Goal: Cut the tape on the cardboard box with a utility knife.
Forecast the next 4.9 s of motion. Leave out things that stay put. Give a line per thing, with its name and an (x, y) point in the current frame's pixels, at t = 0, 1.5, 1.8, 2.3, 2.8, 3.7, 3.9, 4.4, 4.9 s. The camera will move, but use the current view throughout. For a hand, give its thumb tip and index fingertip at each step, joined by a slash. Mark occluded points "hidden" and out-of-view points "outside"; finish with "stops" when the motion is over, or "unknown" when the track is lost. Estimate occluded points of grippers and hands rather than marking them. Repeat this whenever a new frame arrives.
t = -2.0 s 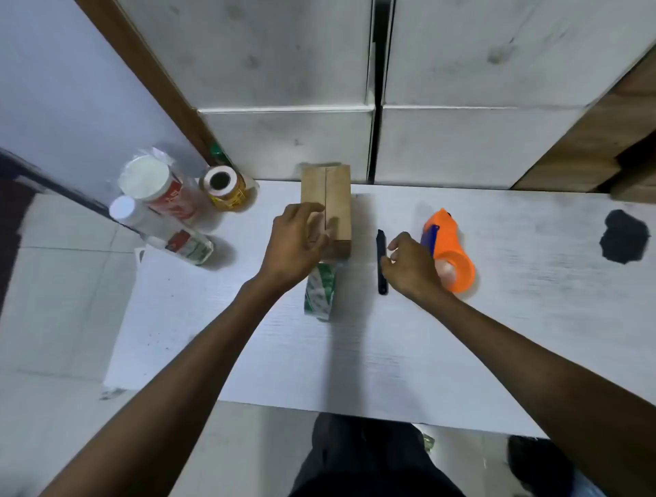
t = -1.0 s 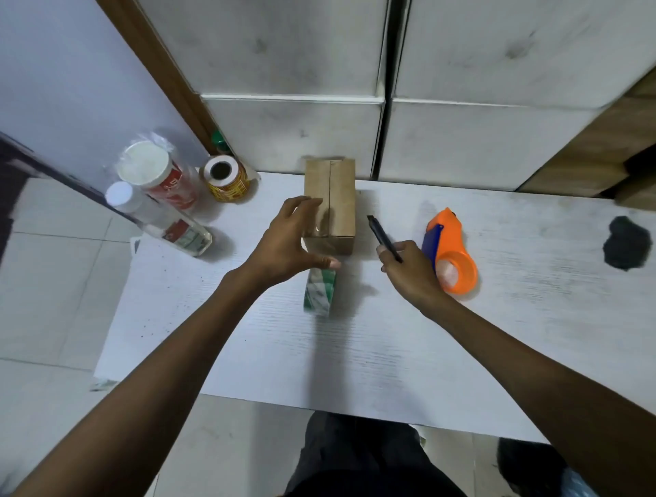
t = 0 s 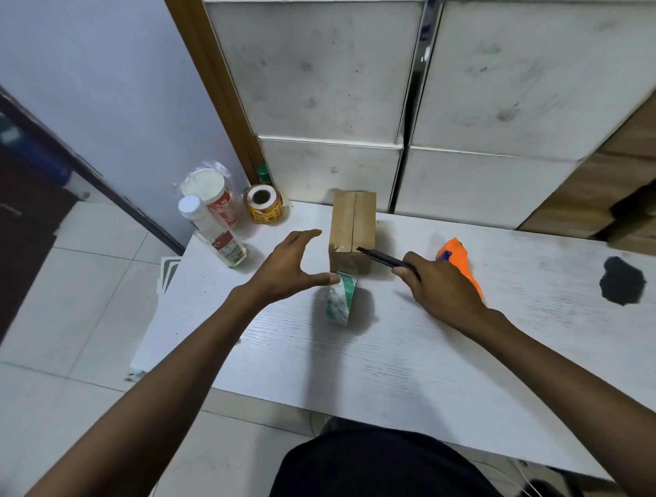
black utility knife: (387, 260) (368, 273) (366, 271) (362, 268) (361, 271) (410, 269) (407, 273) (410, 272) (399, 265)
left hand: (339, 277)/(321, 228) (339, 318)/(342, 243) (337, 319)/(341, 244) (337, 321)/(343, 240) (336, 321)/(345, 236) (336, 326)/(343, 236) (338, 326)/(344, 236) stops
right hand: (400, 266)/(409, 275) (373, 275)/(366, 268) (371, 272)/(366, 266) (364, 268)/(361, 257) (364, 273)/(368, 262) (414, 278)/(426, 283) (407, 275)/(422, 289) (420, 293)/(414, 295) (405, 269)/(401, 282)

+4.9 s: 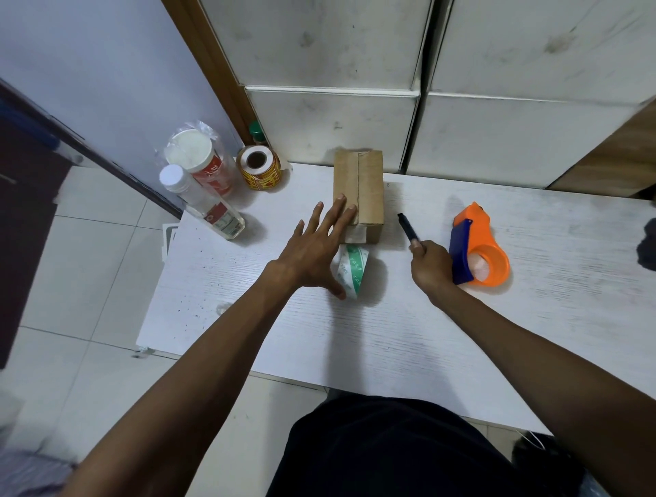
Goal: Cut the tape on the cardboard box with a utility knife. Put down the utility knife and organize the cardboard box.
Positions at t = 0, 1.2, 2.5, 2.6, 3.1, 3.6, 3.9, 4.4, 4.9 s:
left hand: (346, 300)/(350, 204) (347, 300)/(352, 205) (349, 277)/(330, 210) (339, 252)/(327, 224) (349, 214)/(349, 209) (345, 230)/(349, 219) (354, 234)/(347, 218) (346, 235)/(347, 216) (344, 238)/(335, 216)
right hand: (418, 240)/(413, 252) (428, 237)/(414, 250) (390, 227)/(390, 224) (386, 229)/(388, 232) (369, 213)/(365, 203) (366, 226)/(368, 222) (368, 232)/(369, 219) (374, 232)/(371, 217) (366, 258)/(369, 249)

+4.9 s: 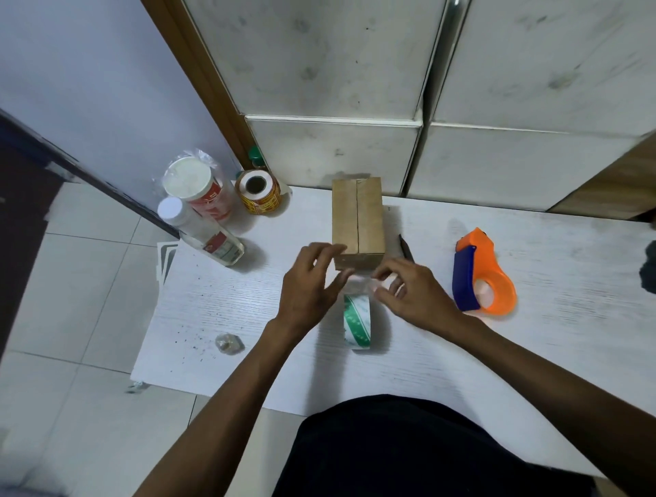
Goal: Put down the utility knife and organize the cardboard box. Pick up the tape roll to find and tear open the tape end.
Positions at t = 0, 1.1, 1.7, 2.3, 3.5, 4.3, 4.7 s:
green and white clear tape roll: (357, 321) (359, 317) (364, 285) (447, 263) (529, 235) (551, 254) (523, 262)
left hand: (349, 268)/(339, 245) (350, 314)/(353, 302) (350, 289)/(351, 282) (381, 233)/(373, 222) (408, 213)/(420, 203) (412, 220)/(433, 212) (400, 217)/(417, 216)
right hand: (371, 288)/(375, 278) (360, 323)/(362, 310) (362, 300)/(364, 283) (410, 268)/(419, 236) (435, 250)/(442, 208) (437, 262)/(436, 223) (435, 263)/(428, 229)

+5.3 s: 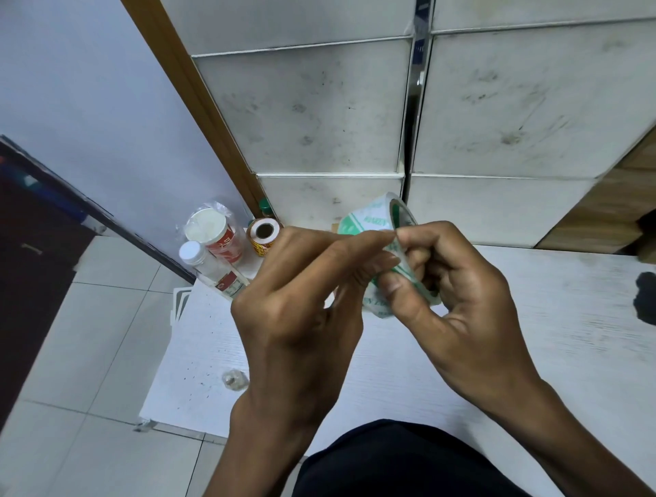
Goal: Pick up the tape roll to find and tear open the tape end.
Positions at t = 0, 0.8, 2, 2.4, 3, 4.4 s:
green and white clear tape roll: (387, 249) (395, 250) (380, 256) (377, 291) (374, 300) (374, 291)
left hand: (366, 250)/(377, 237) (375, 244)/(379, 225) (367, 251)/(367, 247) (336, 250)/(358, 243) (337, 269)/(346, 254) (328, 260)/(354, 252)
right hand: (383, 276)/(383, 255) (395, 273)/(395, 251) (381, 279)/(378, 258) (368, 296)/(361, 277) (356, 302)/(351, 277) (367, 283)/(363, 267)

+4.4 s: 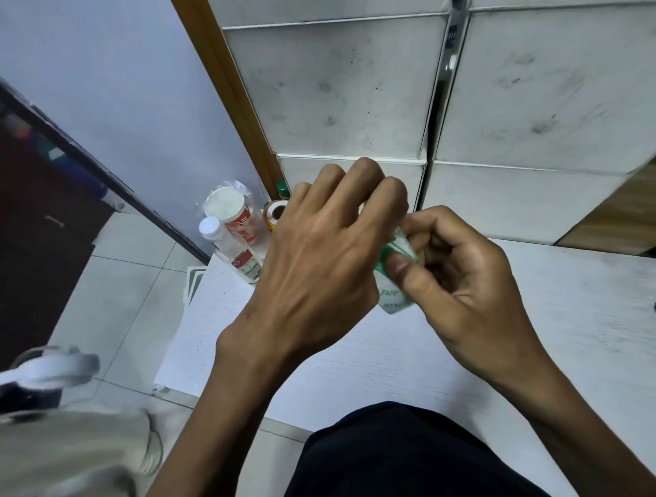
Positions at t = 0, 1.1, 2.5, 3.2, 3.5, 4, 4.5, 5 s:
green and white clear tape roll: (398, 264) (395, 267) (383, 253) (383, 244) (385, 246) (382, 256) (370, 311) (371, 333)
left hand: (354, 231)/(380, 225) (358, 219)/(377, 225) (333, 215)/(356, 221) (360, 201)/(369, 186) (369, 232)/(369, 206) (350, 219)/(362, 221) (356, 291)/(370, 292) (357, 316)/(371, 306)
right hand: (392, 256)/(387, 242) (382, 255)/(382, 240) (374, 244)/(375, 228) (368, 257)/(374, 206) (377, 264)/(377, 215) (362, 254)/(373, 224) (368, 297)/(383, 281) (383, 321)/(380, 315)

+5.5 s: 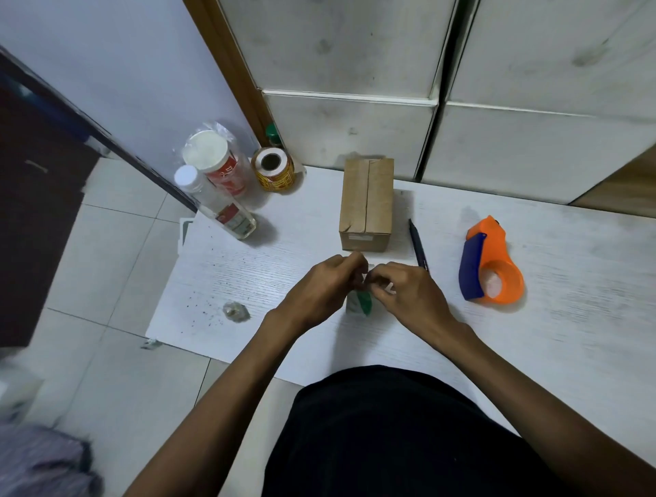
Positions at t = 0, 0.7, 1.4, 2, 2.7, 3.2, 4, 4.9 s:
left hand: (350, 281)/(361, 272) (362, 307)/(358, 302) (360, 315)/(357, 308) (362, 318)/(359, 316) (366, 305)/(354, 298) (359, 303)/(355, 291) (364, 308)/(363, 297) (365, 292)/(369, 280)
right hand: (372, 286)/(367, 282) (371, 303)/(374, 300) (376, 311)/(378, 308) (373, 310)/(380, 308) (376, 301)/(388, 293) (367, 305)/(370, 307) (372, 308)/(374, 313) (377, 298)/(378, 298)

